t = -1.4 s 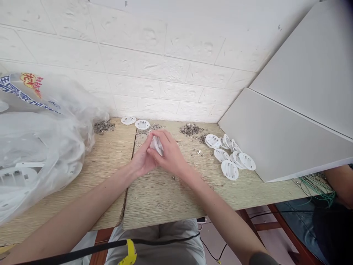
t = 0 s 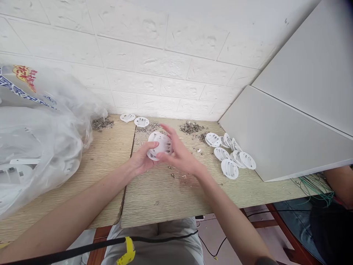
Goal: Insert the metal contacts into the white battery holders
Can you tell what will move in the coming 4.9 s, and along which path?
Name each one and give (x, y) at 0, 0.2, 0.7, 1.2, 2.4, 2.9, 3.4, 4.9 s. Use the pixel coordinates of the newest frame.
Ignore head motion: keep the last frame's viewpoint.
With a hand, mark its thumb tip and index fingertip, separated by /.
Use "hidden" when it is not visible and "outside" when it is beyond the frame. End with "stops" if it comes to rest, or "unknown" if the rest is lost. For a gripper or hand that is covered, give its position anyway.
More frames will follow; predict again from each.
stack of white battery holders: (159, 146) (159, 144) (160, 145) (160, 146) (160, 148) (162, 145) (163, 147) (226, 175)
small bunch of white battery holders: (213, 139) (213, 139) (210, 139) (207, 126) (171, 152) (174, 145) (170, 150) hidden
left hand: (161, 142)/(165, 138) (159, 140)/(163, 134) (160, 141)/(163, 137) (162, 141)/(163, 138) (152, 130)/(169, 137) (154, 131)/(169, 133) (154, 132)/(170, 133) (166, 147)/(176, 136)
right hand: (159, 151)/(162, 123) (201, 127)/(204, 118) (205, 144)/(209, 132) (199, 134)/(206, 117) (156, 166)/(160, 136) (160, 155)/(164, 134) (156, 168)/(156, 134) (231, 187)/(237, 155)

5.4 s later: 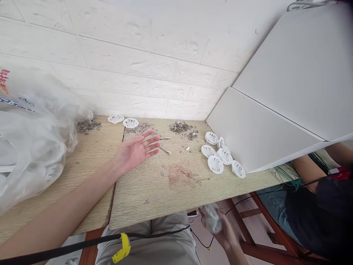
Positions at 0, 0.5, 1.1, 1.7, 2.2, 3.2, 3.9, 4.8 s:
stack of round white battery holders: (211, 138) (211, 138) (211, 138) (202, 132) (201, 122) (147, 150) (148, 156) (146, 157)
pair of white battery holders: (213, 160) (213, 160) (213, 160) (213, 160) (213, 160) (213, 160) (203, 153) hidden
left hand: (146, 137)/(153, 131) (144, 137)/(151, 131) (145, 139)/(151, 132) (154, 143)/(159, 142) (153, 141)/(159, 142) (153, 149)/(159, 145) (152, 157)/(157, 146) (148, 139)/(159, 143)

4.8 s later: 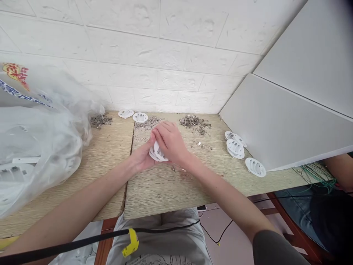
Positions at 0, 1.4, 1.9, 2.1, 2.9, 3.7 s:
stack of round white battery holders: (158, 152) (163, 147) stops
left hand: (158, 133)/(169, 137) (165, 138)/(167, 136) (164, 138)/(166, 136) stops

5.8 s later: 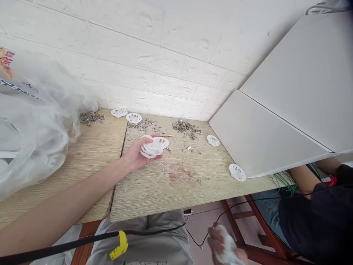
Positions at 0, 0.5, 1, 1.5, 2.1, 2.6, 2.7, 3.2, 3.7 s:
stack of round white battery holders: (153, 146) (153, 147) (154, 147) (154, 147) (154, 147) (157, 150) (155, 152) (152, 148) (163, 145)
round white battery holder: (237, 172) (237, 172) (237, 172) (235, 174) (219, 147) (202, 145) (172, 146) hidden hidden
round white battery holder: (213, 141) (213, 141) (213, 141) (213, 141) (212, 141) (187, 134) (160, 135) (151, 134) (164, 133)
left hand: (155, 142)/(157, 137) (154, 142)/(156, 136) (155, 142)/(157, 137) (155, 141)/(157, 136) (155, 142)/(157, 136) (159, 145)/(161, 139) (160, 146)/(163, 141) (145, 128)/(161, 137) (153, 133)/(165, 129)

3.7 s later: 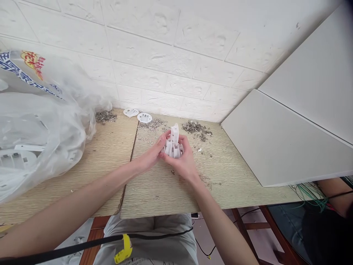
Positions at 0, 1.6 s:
left hand: (164, 133)/(175, 129) (171, 141)/(173, 142)
right hand: (161, 154)/(170, 139) (225, 211)/(217, 211)

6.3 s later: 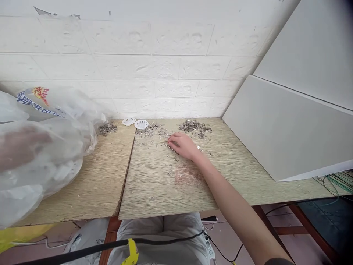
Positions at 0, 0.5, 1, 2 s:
handful of white battery holders: hidden hidden (101, 139) (111, 146)

